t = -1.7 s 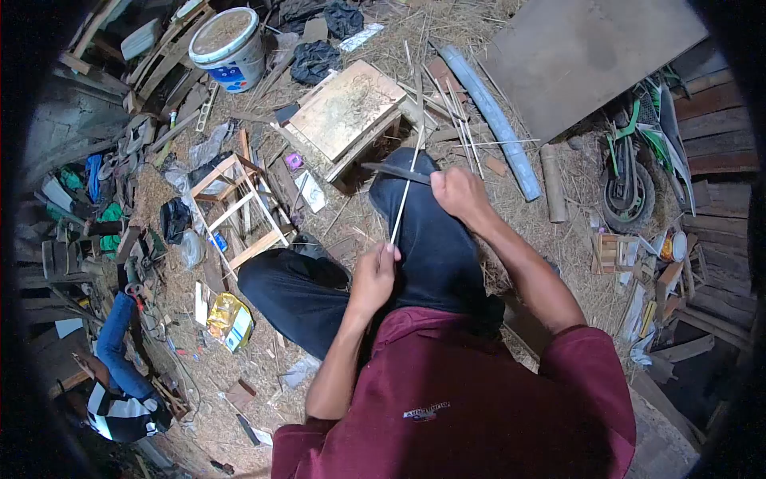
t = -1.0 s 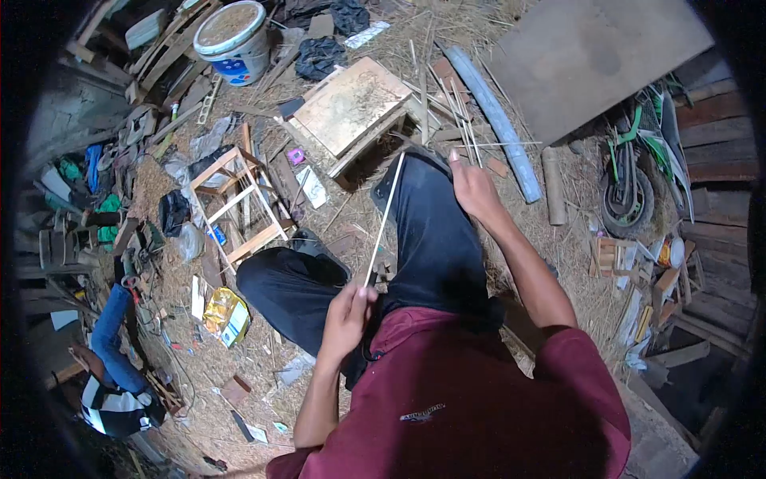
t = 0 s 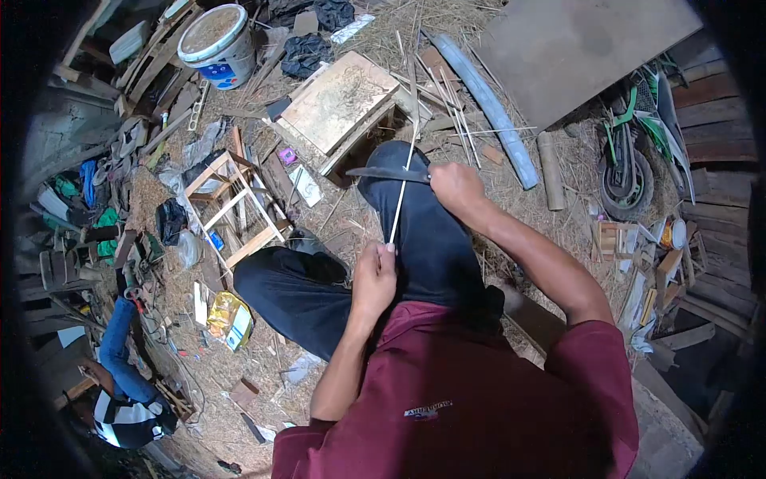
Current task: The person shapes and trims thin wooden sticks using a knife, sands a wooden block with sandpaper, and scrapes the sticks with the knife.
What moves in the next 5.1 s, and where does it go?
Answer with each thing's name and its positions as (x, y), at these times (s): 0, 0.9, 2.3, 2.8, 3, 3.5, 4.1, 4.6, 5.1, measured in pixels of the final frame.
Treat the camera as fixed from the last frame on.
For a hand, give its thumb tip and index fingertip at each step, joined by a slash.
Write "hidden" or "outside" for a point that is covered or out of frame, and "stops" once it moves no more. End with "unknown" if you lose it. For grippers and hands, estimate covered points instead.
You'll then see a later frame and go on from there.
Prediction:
dark-bladed knife: (405, 175) (409, 187) (406, 191) (429, 159) (414, 182) (426, 154) (426, 160) (437, 155) (410, 192)
thin pale wooden stick: (397, 213) (411, 188) (403, 195) (395, 252) (404, 197) (403, 223) (407, 200) (365, 250) (404, 189)
left hand: (388, 244)/(386, 259) (404, 209)/(398, 223) (398, 203)/(408, 218) (384, 279)/(391, 295) (398, 217)/(402, 234) (393, 257)/(396, 271) (401, 228)/(403, 237) (356, 293)/(363, 300) (401, 204)/(405, 216)
right hand: (437, 178)/(440, 179) (445, 186)/(445, 186) (441, 190)/(444, 191) (463, 177)/(462, 178) (453, 184)/(453, 184) (458, 173)/(458, 175) (458, 178)/(459, 179) (464, 174)/(465, 173) (445, 195)/(446, 196)

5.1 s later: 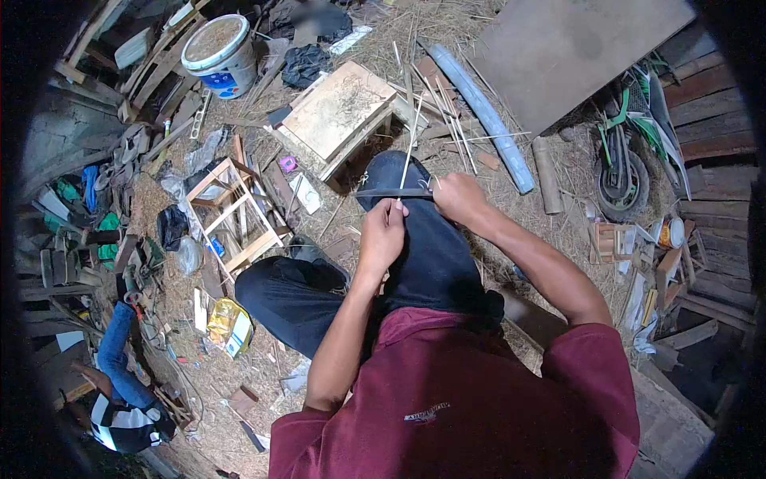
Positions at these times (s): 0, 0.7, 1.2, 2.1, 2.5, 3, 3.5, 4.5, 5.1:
dark-bladed knife: (407, 193) (432, 146) (398, 186) (436, 155) (421, 189) (434, 148) (415, 177) (405, 187) (435, 164)
thin pale wooden stick: (401, 189) (407, 233) (391, 183) (401, 240) (403, 208) (407, 233) (407, 185) (404, 178) (411, 232)
left hand: (398, 203)/(402, 215) (402, 254)/(406, 266) (389, 190)/(391, 202) (386, 283)/(390, 297) (401, 215)/(409, 232) (403, 250)/(407, 268) (406, 189)/(413, 205) (401, 189)/(405, 199) (401, 270)/(406, 281)
right hand: (440, 195)/(442, 196) (462, 167)/(463, 167) (431, 185)/(430, 184) (467, 172)/(467, 173) (451, 194)/(450, 194) (458, 171)/(461, 173) (449, 183)/(449, 182) (438, 186)/(441, 187) (467, 175)/(469, 178)

